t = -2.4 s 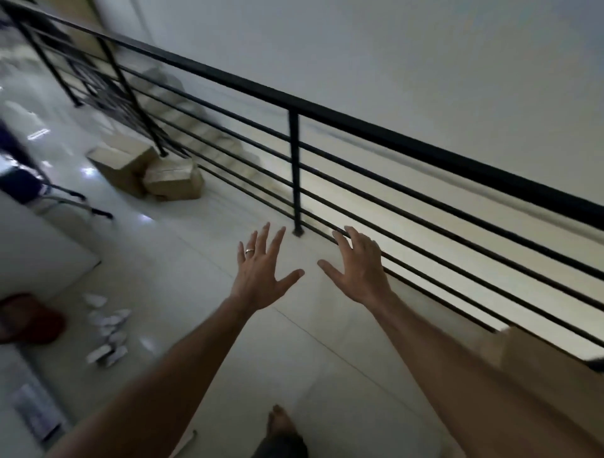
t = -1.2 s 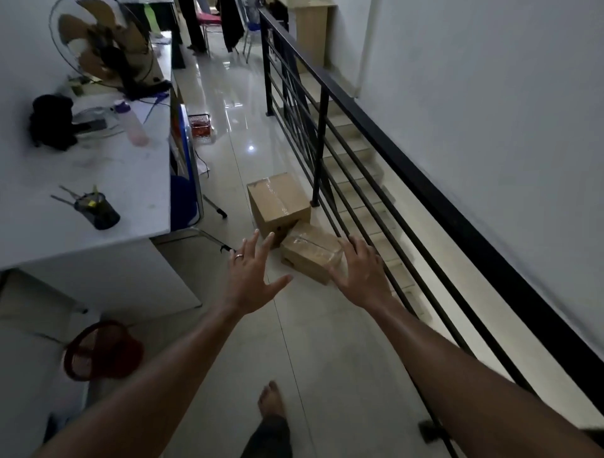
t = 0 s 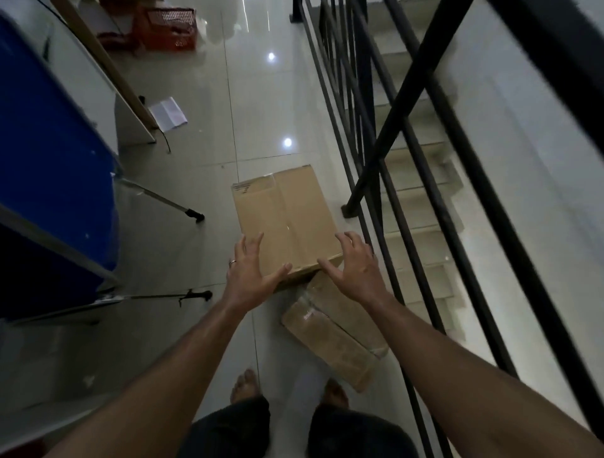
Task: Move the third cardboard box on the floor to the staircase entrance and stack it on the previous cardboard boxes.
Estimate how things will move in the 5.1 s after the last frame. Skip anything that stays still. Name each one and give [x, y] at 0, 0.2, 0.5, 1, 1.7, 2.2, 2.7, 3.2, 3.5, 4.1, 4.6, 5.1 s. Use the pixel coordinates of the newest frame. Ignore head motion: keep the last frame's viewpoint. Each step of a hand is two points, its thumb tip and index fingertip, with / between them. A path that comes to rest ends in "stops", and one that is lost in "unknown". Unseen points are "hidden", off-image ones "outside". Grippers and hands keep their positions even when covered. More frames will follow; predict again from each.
large cardboard box: [285, 221] [285, 221] [284, 223] [287, 202] [308, 143] [354, 273] outside hidden hidden hidden hidden hidden
left hand: [291, 264]/[260, 231] [290, 266]/[261, 238] [287, 267]/[258, 242] [286, 252]/[259, 227] [255, 216]/[207, 139] outside/[154, 268] unknown
right hand: [319, 258]/[337, 232] [311, 253]/[329, 230] [307, 253]/[325, 233] [307, 238]/[330, 218] [333, 197]/[407, 168] outside unknown

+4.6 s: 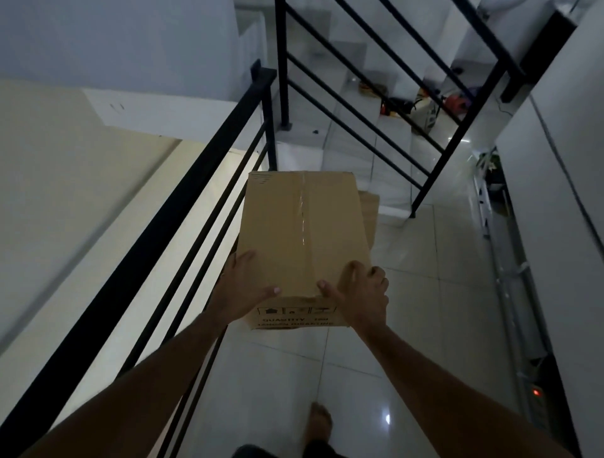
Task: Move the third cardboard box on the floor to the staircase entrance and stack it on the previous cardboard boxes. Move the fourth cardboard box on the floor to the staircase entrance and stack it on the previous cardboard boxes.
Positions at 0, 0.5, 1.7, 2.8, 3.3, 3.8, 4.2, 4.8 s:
large cardboard box: [303, 244] [311, 196] [295, 182] [292, 183] [292, 183] [292, 183] hidden hidden
left hand: [280, 289]/[252, 250] [287, 200]/[271, 180] [289, 187]/[282, 182] [291, 189]/[287, 173] [330, 174]/[333, 159] [400, 256]/[425, 221] outside unknown
right hand: [321, 282]/[352, 269] [313, 201]/[338, 200] [304, 194]/[314, 183] [302, 190]/[316, 181] [341, 176]/[358, 172] [425, 253]/[458, 253] outside unknown

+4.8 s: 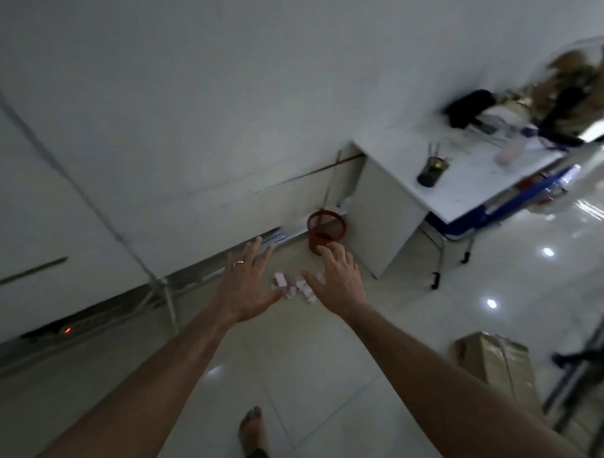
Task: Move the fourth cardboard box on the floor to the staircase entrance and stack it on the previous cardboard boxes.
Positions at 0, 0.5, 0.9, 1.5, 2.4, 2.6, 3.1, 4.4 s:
small worn taped cardboard box: [500, 371] [500, 371] [500, 371] [500, 371] [507, 378] [506, 379] [511, 375] outside
left hand: [286, 285]/[270, 242] [462, 283]/[463, 246] [555, 303]/[556, 271] [599, 312]/[601, 298] [511, 363]/[520, 351] [509, 364]/[518, 351] [516, 363]/[526, 350] outside
right hand: [304, 272]/[318, 250] [481, 286]/[500, 281] [569, 310]/[588, 310] outside [518, 384]/[531, 409] [517, 384]/[530, 409] [523, 381]/[537, 406] outside

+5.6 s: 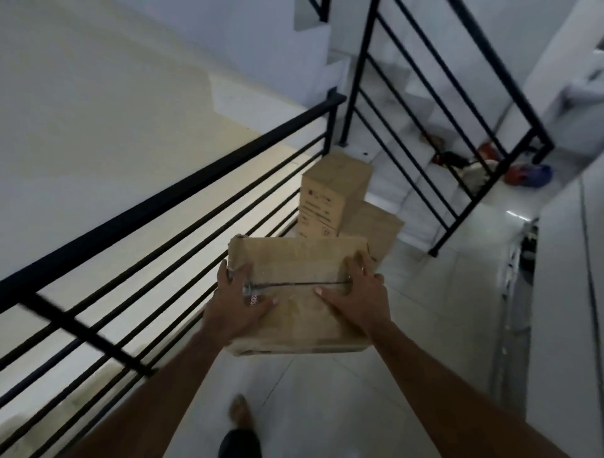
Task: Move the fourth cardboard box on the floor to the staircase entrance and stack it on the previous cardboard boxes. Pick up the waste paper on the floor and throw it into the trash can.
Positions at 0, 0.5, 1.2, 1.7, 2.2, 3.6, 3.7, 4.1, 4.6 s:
small worn taped cardboard box: [300, 293] [386, 217] [439, 176] [424, 161] [416, 162] [392, 182] [395, 181] [395, 181] hidden
left hand: [278, 299]/[249, 261] [373, 213]/[354, 190] [432, 178]/[409, 164] [425, 166]/[398, 159] [419, 172]/[395, 170] [393, 187]/[373, 183] [398, 180]/[377, 177] [413, 175]/[390, 177] [444, 257]/[429, 285]
right hand: [317, 290]/[347, 257] [402, 216]/[428, 209] [452, 174]/[461, 164] [435, 163]/[435, 148] [429, 158]/[413, 151] [395, 181]/[385, 173] [399, 175]/[388, 168] [405, 171]/[389, 165] [415, 242]/[391, 240]

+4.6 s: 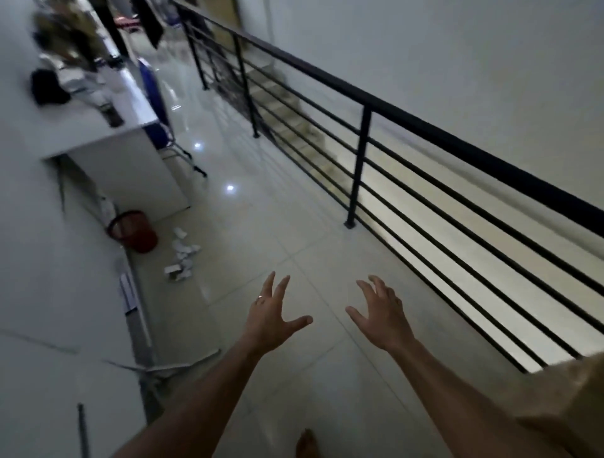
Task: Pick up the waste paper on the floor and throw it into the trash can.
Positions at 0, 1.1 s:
left hand: [313, 318]/[287, 275] [182, 181]/[154, 182]
right hand: [348, 306]/[359, 282] [193, 165]/[192, 154]

